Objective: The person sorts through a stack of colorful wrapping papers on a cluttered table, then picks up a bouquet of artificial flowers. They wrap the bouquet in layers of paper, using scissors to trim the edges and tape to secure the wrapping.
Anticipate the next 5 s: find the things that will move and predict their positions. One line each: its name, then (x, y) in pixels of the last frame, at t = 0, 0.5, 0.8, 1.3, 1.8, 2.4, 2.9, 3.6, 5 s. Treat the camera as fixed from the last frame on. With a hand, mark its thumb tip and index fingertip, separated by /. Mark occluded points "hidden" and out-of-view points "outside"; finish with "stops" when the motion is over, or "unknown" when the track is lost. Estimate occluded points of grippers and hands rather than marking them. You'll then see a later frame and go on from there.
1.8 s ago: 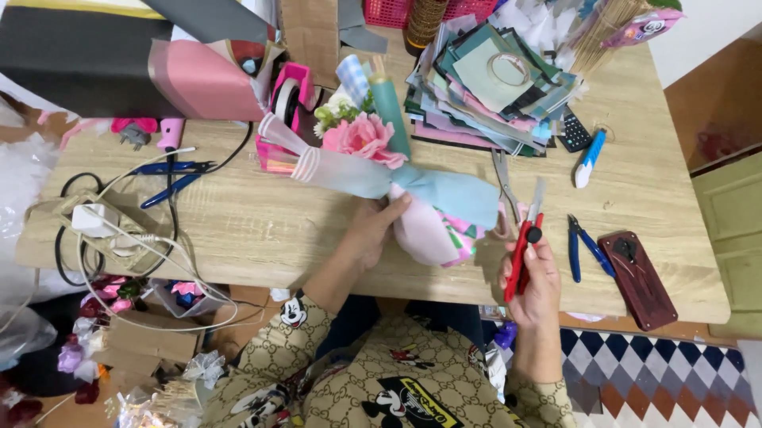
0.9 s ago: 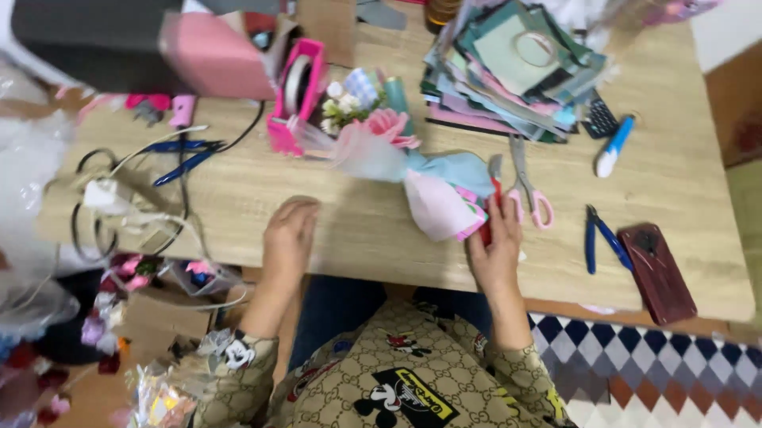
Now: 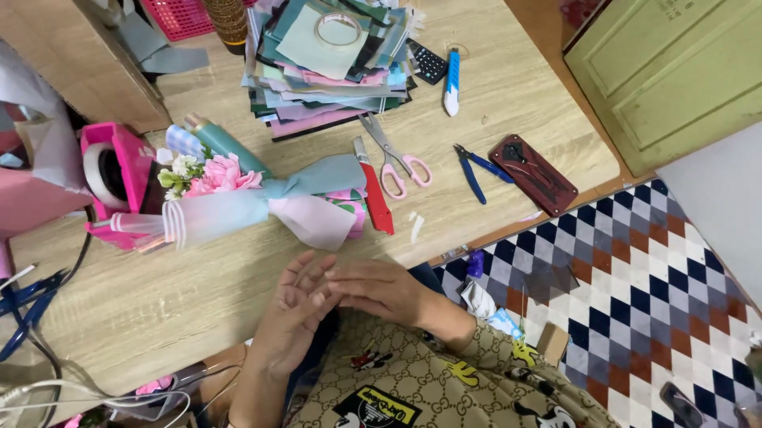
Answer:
wrapped artificial flower bouquet: (238, 200) (238, 200) (238, 200) (238, 200) (238, 200) (238, 200) (238, 200) (236, 198) (233, 221)
pink-handled scissors: (391, 157) (391, 157) (391, 157) (391, 157) (391, 157) (391, 157) (391, 157) (391, 165) (378, 259)
light blue wrapping paper sheet: (321, 177) (321, 177) (321, 177) (321, 177) (321, 177) (321, 177) (321, 177) (316, 180) (341, 195)
small crumpled wad of clear tape: (325, 285) (365, 259) (462, 142) (483, 110) hidden hidden (480, 99) stops
left hand: (324, 296)/(312, 256) (301, 287)/(321, 231) (245, 274)/(254, 241) (237, 275)/(254, 240) (237, 278)/(256, 244) (238, 281)/(258, 246) (237, 281)/(259, 246) (262, 216)/(254, 220) (292, 232)/(293, 224)
right hand: (342, 304)/(331, 287) (380, 259)/(369, 258) (469, 144)/(473, 140) (471, 133)/(484, 105) (488, 99)/(488, 92) (478, 103)/(484, 79) (426, 123)/(420, 121) (390, 200)/(419, 179) (417, 296)/(406, 269)

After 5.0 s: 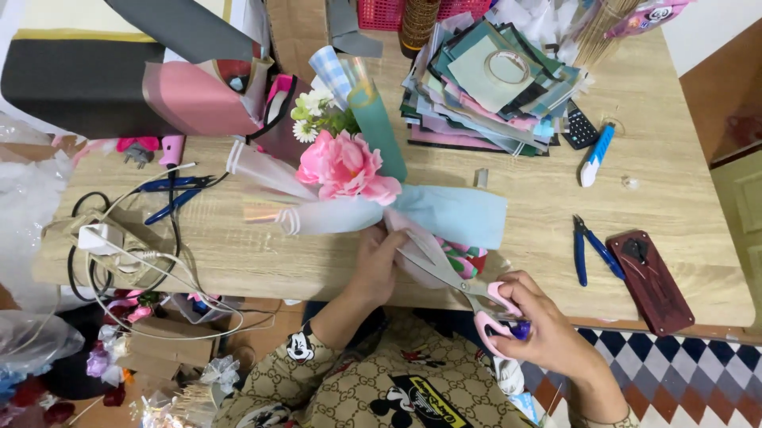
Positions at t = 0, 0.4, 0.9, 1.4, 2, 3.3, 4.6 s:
wrapped artificial flower bouquet: (357, 196) (358, 199) (365, 206) (371, 199) (375, 202) (370, 211) (344, 200)
pink-handled scissors: (467, 289) (467, 280) (463, 283) (460, 287) (458, 288) (461, 290) (526, 222)
light blue wrapping paper sheet: (455, 215) (448, 210) (450, 219) (452, 226) (456, 233) (458, 234) (427, 231)
left hand: (407, 230)/(409, 222) (408, 241)/(403, 216) (410, 252)/(407, 229) (408, 257)/(394, 230) (413, 260)/(394, 221) (397, 241)/(394, 212) (367, 228)/(360, 214)
right hand: (492, 341)/(492, 310) (492, 335)/(490, 303) (480, 334)/(489, 301) (477, 331)/(484, 305) (474, 328)/(479, 303) (474, 328)/(490, 302) (517, 252)/(542, 249)

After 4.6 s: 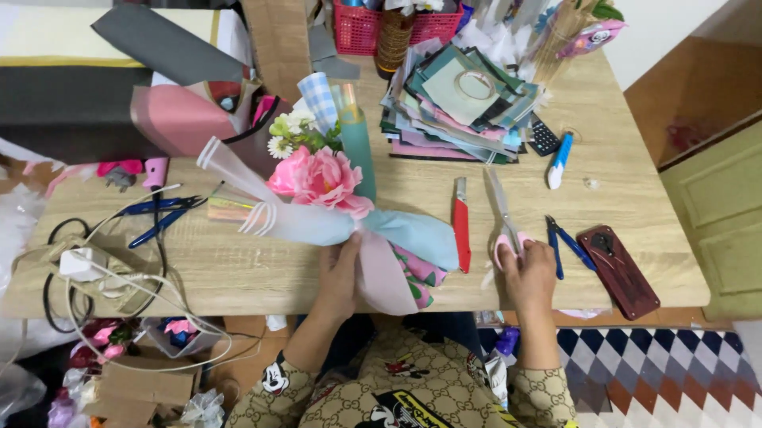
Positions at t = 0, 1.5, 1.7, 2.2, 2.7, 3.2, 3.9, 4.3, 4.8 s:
wrapped artificial flower bouquet: (333, 209) (379, 231) (377, 240) (373, 245) (367, 237) (370, 232) (367, 233) (376, 225) (354, 211)
pink-handled scissors: (506, 221) (520, 212) stops
light blue wrapping paper sheet: (414, 235) hidden hidden hidden (423, 234) (422, 235) (437, 238) (453, 241) (494, 229)
left hand: (359, 234)/(350, 223) (397, 270)/(398, 251) (401, 282)/(397, 255) (395, 284)/(393, 257) (393, 270)/(392, 245) (391, 273)/(386, 241) (390, 272)/(384, 244) (392, 265)/(389, 243) (370, 253)/(363, 234)
right hand: (499, 250)/(521, 247) (428, 259)/(431, 234) (426, 261)/(426, 239) (426, 266)/(427, 236) (436, 241)/(425, 230) (437, 237)/(426, 231) (451, 229)/(442, 230) (463, 228)/(454, 231) (516, 218)/(502, 213)

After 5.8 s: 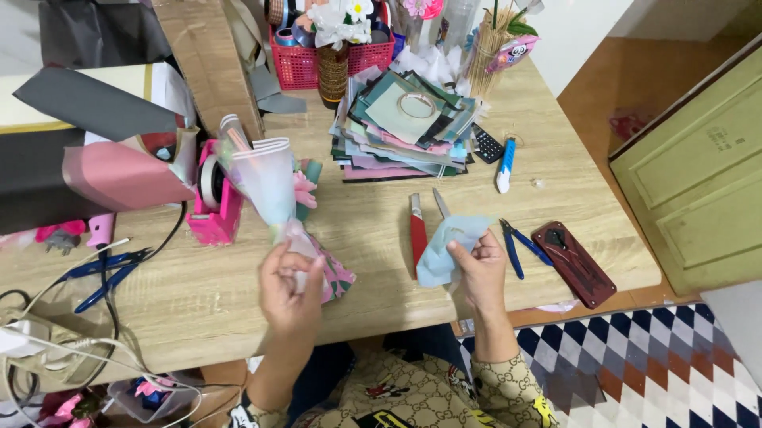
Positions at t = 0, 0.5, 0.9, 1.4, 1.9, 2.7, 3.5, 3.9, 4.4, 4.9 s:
light blue wrapping paper sheet: (450, 248) (412, 273) (390, 270) (398, 259) (400, 262) (417, 274) (405, 279) (410, 265) (374, 256) (323, 261)
left hand: (322, 264)/(286, 243) (423, 303)/(398, 248) (366, 252)/(370, 246) (351, 242)/(352, 259) (349, 239)/(349, 259) (372, 266)/(396, 260) (376, 294)/(385, 278) (370, 287)/(371, 263) (339, 284)/(336, 263) (291, 284)/(292, 265)
right hand: (447, 242)/(463, 231) (411, 280)/(419, 272) (421, 249)/(417, 250) (441, 235)/(433, 242) (457, 230)/(447, 234) (450, 283)/(449, 294) (436, 301)/(430, 245) (433, 274)/(440, 256) (438, 187)/(440, 176) (417, 127)/(421, 104)

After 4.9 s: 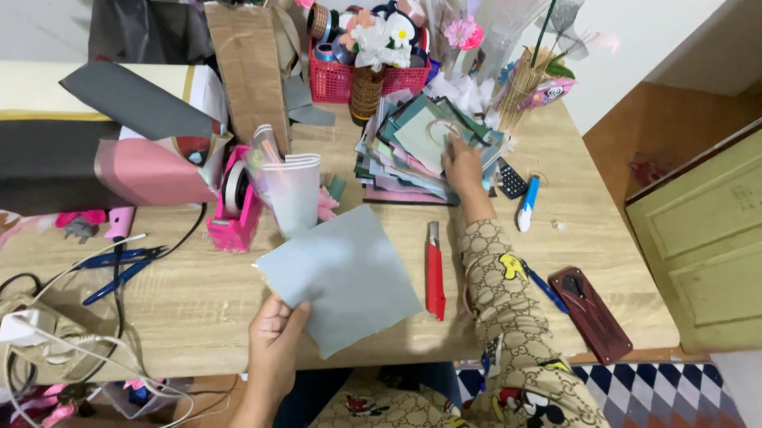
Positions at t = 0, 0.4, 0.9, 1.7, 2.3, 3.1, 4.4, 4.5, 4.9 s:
wrapped artificial flower bouquet: (295, 208) (295, 208) (295, 208) (295, 208) (295, 208) (316, 245) (337, 256) (343, 254) (353, 258)
light blue wrapping paper sheet: (339, 281) (352, 227) (408, 128) (434, 122) (429, 132) stops
thin roll of tape: (443, 133) (488, 117) (499, 140) (502, 112) (445, 139) stops
left hand: (305, 302)/(308, 282) (326, 257)/(320, 247) (385, 161)/(377, 152) (420, 140)/(416, 140) (348, 213)/(350, 204) (336, 276)/(315, 243) (357, 299)/(358, 272) (350, 290)/(348, 274) (364, 313)/(357, 292)
right hand: (444, 154)/(450, 132) (486, 131)/(488, 126) (490, 146)/(491, 141) (486, 134)/(485, 127) (554, 97)/(548, 90) (364, 280)/(368, 245) (422, 275)/(418, 275) (419, 282)/(418, 279) (393, 304)/(393, 302)

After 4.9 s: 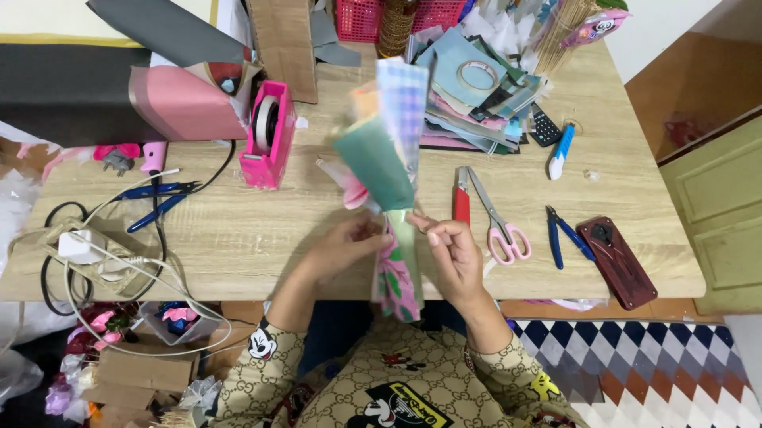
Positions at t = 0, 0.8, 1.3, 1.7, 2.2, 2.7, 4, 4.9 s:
wrapped artificial flower bouquet: (387, 190) (381, 184) (353, 174) stops
small strip of clear tape: hidden hidden (532, 213) (533, 215) (434, 245) (420, 264) (412, 258) (424, 251)
left hand: (398, 243)/(388, 226) (404, 240)/(398, 214) (364, 210)/(359, 194) (370, 205)/(357, 195) (427, 266)/(434, 247) (418, 269)/(425, 258) (406, 254)/(413, 254) (419, 254)/(435, 256)
right hand: (428, 233)/(427, 233) (491, 216)/(485, 213) (534, 223)/(536, 204) (529, 224)/(542, 210) (418, 255)/(424, 214) (440, 284)/(429, 235) (453, 252)/(454, 242) (431, 262)/(427, 253)

